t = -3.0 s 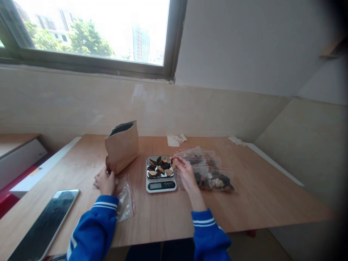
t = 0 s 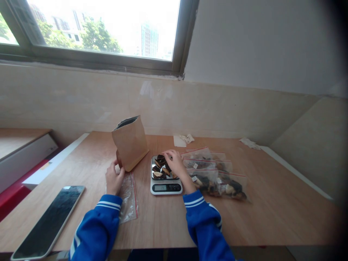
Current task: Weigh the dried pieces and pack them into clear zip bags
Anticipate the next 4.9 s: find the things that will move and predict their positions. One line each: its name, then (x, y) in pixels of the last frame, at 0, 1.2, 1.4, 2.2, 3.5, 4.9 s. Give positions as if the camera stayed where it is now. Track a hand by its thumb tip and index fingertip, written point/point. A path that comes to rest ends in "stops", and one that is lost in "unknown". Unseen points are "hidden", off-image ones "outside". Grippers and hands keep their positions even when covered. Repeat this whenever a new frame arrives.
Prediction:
clear zip bag with red seal: (127, 199) (126, 198) (136, 194) (136, 169) (139, 176) (141, 183)
bunch of dark dried pieces: (162, 167) (162, 167) (162, 167) (162, 167) (164, 166) (147, 166)
left hand: (124, 167)/(120, 160) (133, 199)/(134, 191) (141, 199)/(142, 187) (127, 176)/(124, 169) (136, 174)/(132, 168) (138, 175)/(134, 169)
right hand: (166, 154)/(162, 155) (196, 176)/(190, 171) (173, 190)/(167, 185) (188, 181)/(183, 176) (168, 168)/(172, 163) (146, 164)/(142, 162)

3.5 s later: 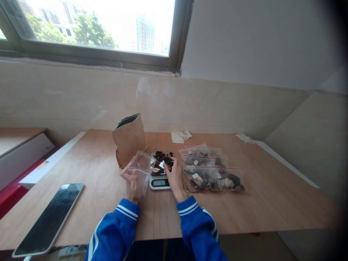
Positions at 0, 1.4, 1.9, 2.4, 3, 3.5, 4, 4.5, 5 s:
clear zip bag with red seal: (138, 173) (140, 179) (138, 174) (138, 172) (139, 171) (139, 176) (139, 176) (136, 168) (135, 168)
bunch of dark dried pieces: (163, 162) (145, 162) (159, 161) (160, 162) (162, 160) (146, 160) (143, 174) (139, 174) (138, 173)
left hand: (135, 171)/(131, 165) (136, 171)/(132, 166) (133, 169)/(129, 165) (132, 169)/(127, 166) (132, 169)/(128, 166) (134, 169)/(130, 165) (135, 169)/(130, 165) (128, 168)/(124, 166) (126, 168)/(123, 167)
right hand: (166, 164)/(170, 159) (144, 160)/(141, 159) (166, 154)/(162, 151) (162, 155)/(159, 151) (169, 155)/(166, 152) (148, 158)/(145, 156) (144, 155)/(140, 154) (160, 158)/(157, 155) (155, 164)/(156, 161)

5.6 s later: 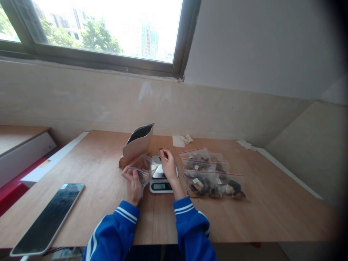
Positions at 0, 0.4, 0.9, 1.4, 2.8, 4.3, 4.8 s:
clear zip bag with red seal: (140, 174) (141, 176) (141, 175) (140, 173) (148, 181) (165, 195) (159, 193)
bunch of dark dried pieces: (142, 177) (144, 177) (144, 177) (143, 177) (148, 179) (163, 199) (158, 197)
left hand: (134, 170)/(131, 168) (135, 171)/(131, 168) (134, 171)/(131, 168) (132, 170)/(129, 168) (142, 179)/(143, 169) (148, 180)/(149, 181) (143, 178)/(142, 178)
right hand: (162, 151)/(160, 151) (146, 155)/(145, 152) (153, 161)/(148, 157) (168, 172)/(164, 168) (146, 184)/(151, 173) (189, 188)/(179, 186) (181, 191)/(175, 187)

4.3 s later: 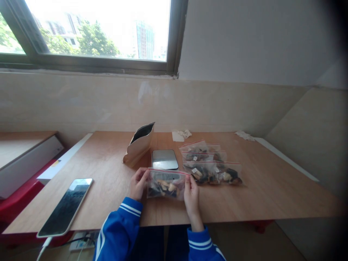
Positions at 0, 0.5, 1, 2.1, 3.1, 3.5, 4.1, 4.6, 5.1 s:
clear zip bag with red seal: (166, 184) (161, 183) (163, 185) (162, 187) (162, 189) (162, 189) (162, 190) (161, 192) (161, 193)
bunch of dark dried pieces: (165, 188) (160, 186) (160, 190) (159, 191) (160, 193) (160, 193) (160, 194) stops
left hand: (150, 171)/(151, 172) (145, 170)/(145, 171) (144, 177)/(146, 175) (147, 180)/(145, 178) (150, 182)/(147, 179) (149, 183)/(148, 181) (150, 182)/(148, 182) (151, 183)/(151, 182) (152, 184)/(153, 183)
right hand: (188, 177)/(179, 176) (180, 179)/(175, 177) (184, 178)/(180, 176) (180, 180)/(180, 179) (178, 181)/(175, 180) (178, 181)/(176, 180) (177, 183)/(175, 179) (174, 185)/(173, 183) (174, 185)/(172, 183)

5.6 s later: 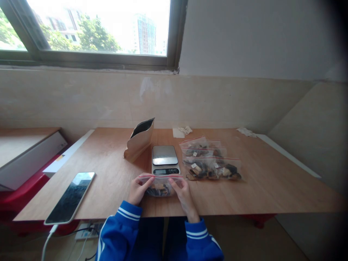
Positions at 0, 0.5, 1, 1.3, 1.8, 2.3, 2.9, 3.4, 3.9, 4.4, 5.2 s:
clear zip bag with red seal: (159, 186) (160, 186) (159, 188) (159, 188) (159, 189) (158, 189) (157, 189) (157, 188) (159, 185) (160, 187) (208, 175)
bunch of dark dried pieces: (158, 189) (159, 190) (158, 192) (158, 193) (158, 193) (157, 193) (156, 195) (157, 192) (156, 190) (157, 193) (203, 182)
left hand: (154, 179)/(155, 178) (153, 178)/(153, 178) (155, 180)/(156, 180) (154, 180)/(155, 180) (155, 181)/(154, 182) (156, 181)/(157, 179) (157, 182)/(156, 182) (152, 176)/(156, 181) (135, 171)/(151, 176) unknown
right hand: (170, 179)/(169, 176) (170, 178)/(169, 177) (168, 181)/(166, 176) (166, 182)/(164, 178) (166, 180)/(165, 177) (162, 181)/(159, 179) (159, 181)/(160, 185) (166, 177)/(161, 183) (183, 174)/(172, 181) (178, 177)/(173, 180) (219, 164)/(228, 162)

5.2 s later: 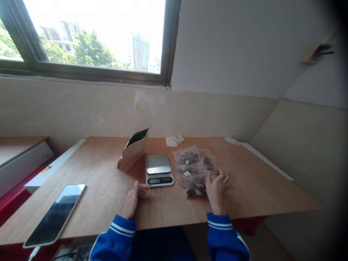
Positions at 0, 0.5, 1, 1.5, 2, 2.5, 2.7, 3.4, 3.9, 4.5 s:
brown paper pouch: (134, 150) (134, 150) (134, 150) (140, 143) (141, 145) (142, 146) (137, 144) (133, 144) stops
clear zip bag with red seal: (201, 183) (197, 186) stops
bunch of dark dried pieces: (197, 190) (192, 192) stops
left hand: (138, 182)/(151, 187) (140, 182)/(151, 189) (129, 168)/(111, 161) (133, 160)/(129, 154) (130, 160)/(128, 153) (131, 161)/(128, 157) (126, 159)/(124, 157) (126, 162)/(122, 159) (123, 165)/(114, 161) (129, 182)/(131, 180)
right hand: (210, 172)/(218, 170) (194, 182)/(192, 175) (194, 183)/(192, 176) (194, 183)/(191, 175) (194, 182)/(192, 176) (194, 182)/(192, 176) (194, 183)/(192, 176) (194, 183)/(192, 176) (194, 182)/(191, 177) (189, 182)/(197, 180)

